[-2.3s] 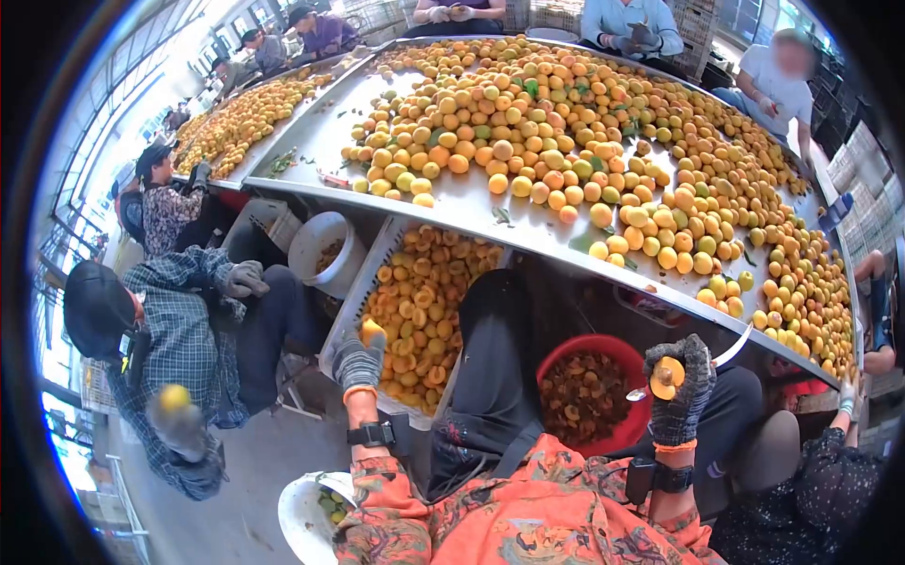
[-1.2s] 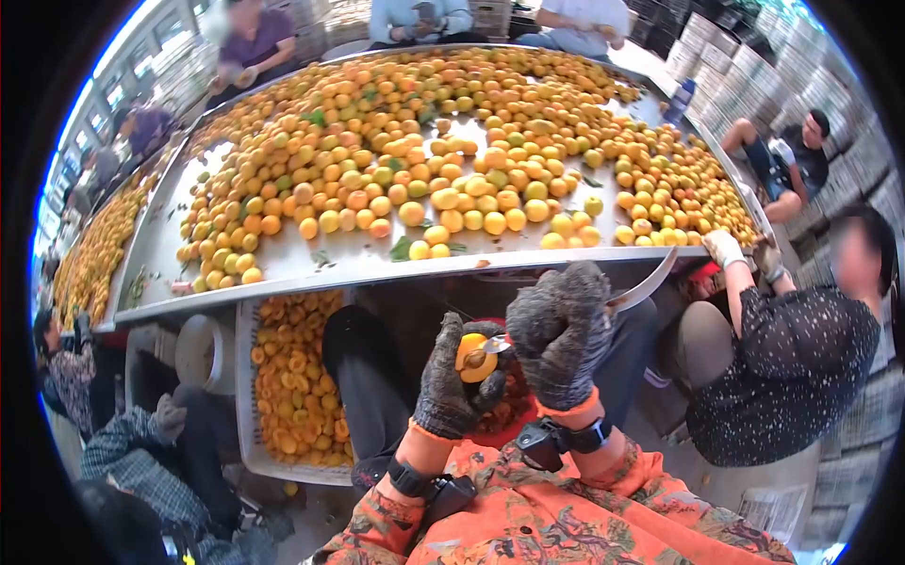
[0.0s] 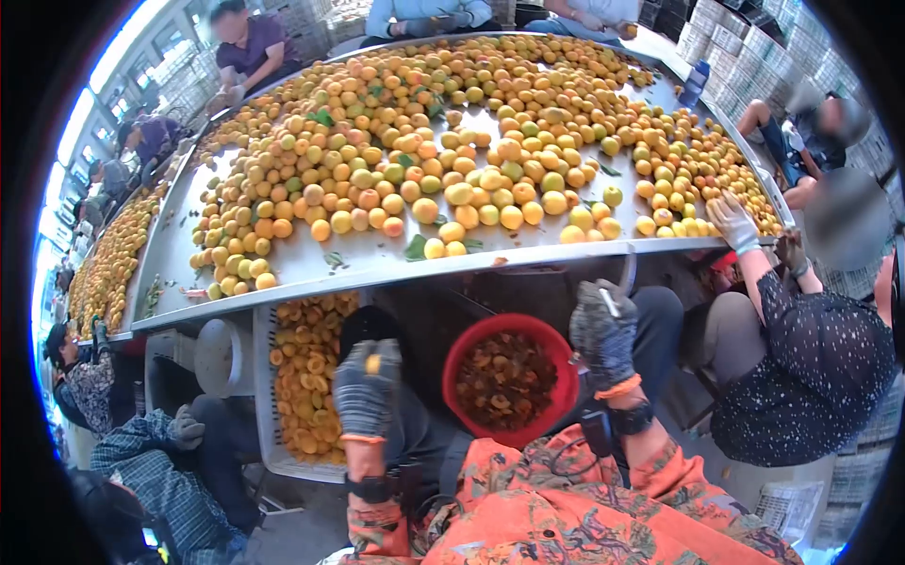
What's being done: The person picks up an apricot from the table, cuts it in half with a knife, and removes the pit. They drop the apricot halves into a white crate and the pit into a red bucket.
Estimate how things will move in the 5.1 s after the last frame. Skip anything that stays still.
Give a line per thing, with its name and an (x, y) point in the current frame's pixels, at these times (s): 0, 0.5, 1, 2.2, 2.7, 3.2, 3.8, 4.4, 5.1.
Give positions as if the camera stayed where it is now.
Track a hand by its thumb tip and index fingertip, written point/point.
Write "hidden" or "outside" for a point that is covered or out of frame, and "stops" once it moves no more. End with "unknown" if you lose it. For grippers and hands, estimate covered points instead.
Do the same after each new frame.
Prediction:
curved knife: (617, 292) (601, 316) (526, 325) (535, 338) (531, 369) (521, 392) (518, 390) (509, 376) (530, 377)
orange apricot: (321, 230) (356, 247) (418, 275) (490, 366) (487, 368) (505, 378) (516, 386) (512, 378) (475, 360)
left hand: (395, 346)/(381, 346) (329, 228)/(319, 217) (386, 277)/(428, 259) (505, 409)/(498, 341) (485, 403)/(490, 332) (506, 412)/(514, 344) (523, 420)/(527, 351) (528, 402)/(526, 352) (495, 367)/(486, 339)
right hand: (582, 292)/(587, 306) (583, 328)/(587, 336) (502, 347)/(513, 346) (507, 378)/(501, 375) (523, 388)/(528, 373) (505, 417)/(507, 401) (499, 415)/(499, 397) (500, 411)/(501, 399) (524, 391)/(524, 381)

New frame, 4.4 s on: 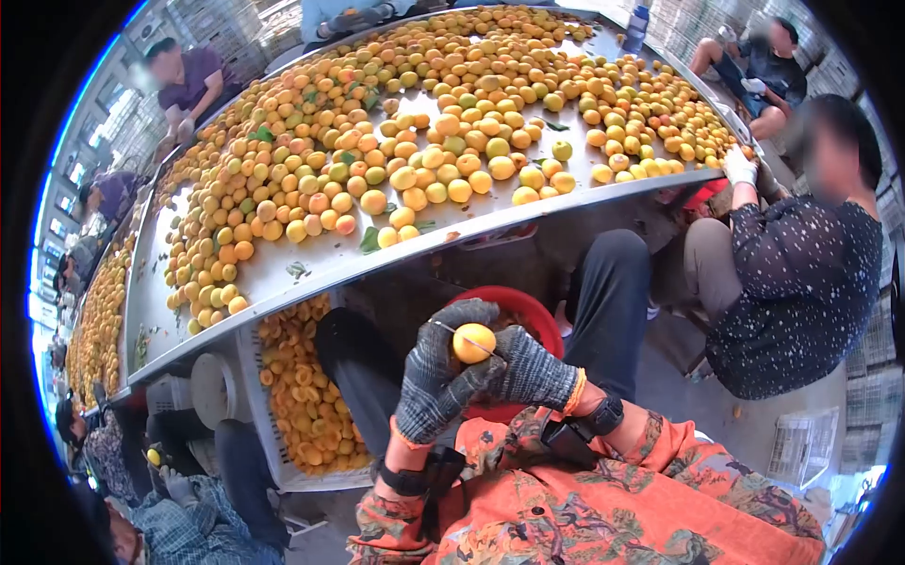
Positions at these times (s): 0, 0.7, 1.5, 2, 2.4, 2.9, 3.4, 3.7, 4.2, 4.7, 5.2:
curved knife: (474, 343) (502, 343) (520, 282) (485, 320) (514, 294) (578, 260) (560, 281) (558, 263) (623, 256) (584, 266) (578, 258)
orange apricot: (474, 343) (434, 333) (474, 322) (446, 351) (418, 355) (448, 350) (476, 367) (477, 384) hidden hidden hidden
left hand: (495, 365)/(481, 314) (453, 336)/(441, 309) (450, 341)/(463, 307) (474, 358)/(455, 334) (435, 352)/(429, 334) (408, 318)/(462, 329) (501, 358)/(489, 338) (506, 368)/(504, 333) (363, 343)/(366, 346) (286, 441)/(279, 441) (207, 513)/(195, 517)
right hand: (471, 381)/(472, 369) (499, 358)/(497, 348) (496, 308)/(474, 302) (469, 358)/(455, 333) (485, 328)/(476, 318) (522, 251)/(510, 268) (489, 296)/(486, 296) (515, 261)/(503, 286) (574, 249)/(573, 271) (546, 260)/(553, 282) (540, 260)/(544, 276)

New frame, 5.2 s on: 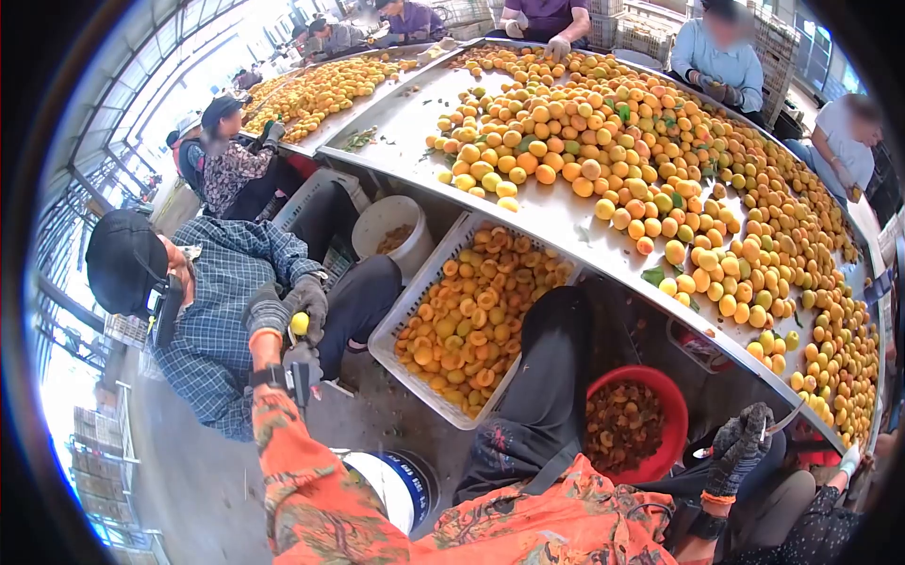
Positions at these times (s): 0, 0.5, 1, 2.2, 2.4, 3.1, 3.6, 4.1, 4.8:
curved knife: (775, 427) (772, 426) (702, 403) (703, 428) (670, 439) (670, 440) (674, 444) (680, 449) (664, 420)
yellow apricot: (300, 323) (319, 306) (631, 391) (676, 393) (687, 401) (692, 440) (689, 442) (698, 434) (687, 428)
left hand: (301, 304)/(282, 293) (335, 316)/(313, 307) (627, 426)/(635, 358) (643, 386)/(677, 378) (652, 385)/(689, 385) (685, 471)/(704, 429) (684, 470)/(706, 428) (697, 467)/(706, 428) (689, 452)/(699, 422)
right hand: (758, 408)/(750, 419) (755, 409)/(746, 416) (666, 428)/(673, 404) (693, 448)/(689, 439) (659, 452)/(660, 435) (656, 455)/(662, 425) (658, 457)/(665, 430) (665, 445)/(675, 423) (646, 448)/(657, 419)

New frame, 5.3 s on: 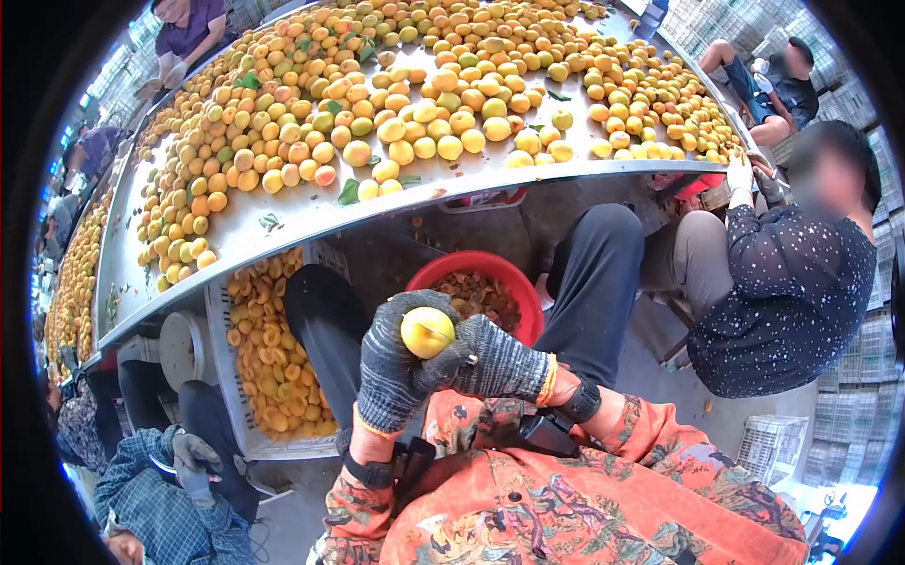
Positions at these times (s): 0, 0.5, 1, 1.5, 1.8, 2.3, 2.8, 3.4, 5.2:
curved knife: (433, 335) (429, 315) (416, 328) (411, 367) (409, 331) (377, 281) (332, 201) (494, 239) (419, 313)
yellow apricot: (427, 332) (437, 327) hidden hidden hidden (453, 365) (376, 349) (417, 362) (304, 322)
left hand: (467, 350)/(443, 308) (466, 332)/(434, 300) (415, 302)/(437, 292) (467, 354)/(475, 329) (426, 315)/(462, 312) (431, 333)/(464, 346) (353, 334)/(370, 315) (425, 345)/(410, 328) (306, 306)/(306, 300)
right hand: (435, 369)/(432, 359) (431, 357)/(432, 346) (414, 319)/(430, 290) (433, 355)/(433, 327) (420, 333)/(427, 314) (442, 334)/(443, 334) (289, 220)/(287, 229) (410, 283)/(406, 260) (431, 336)/(444, 328)

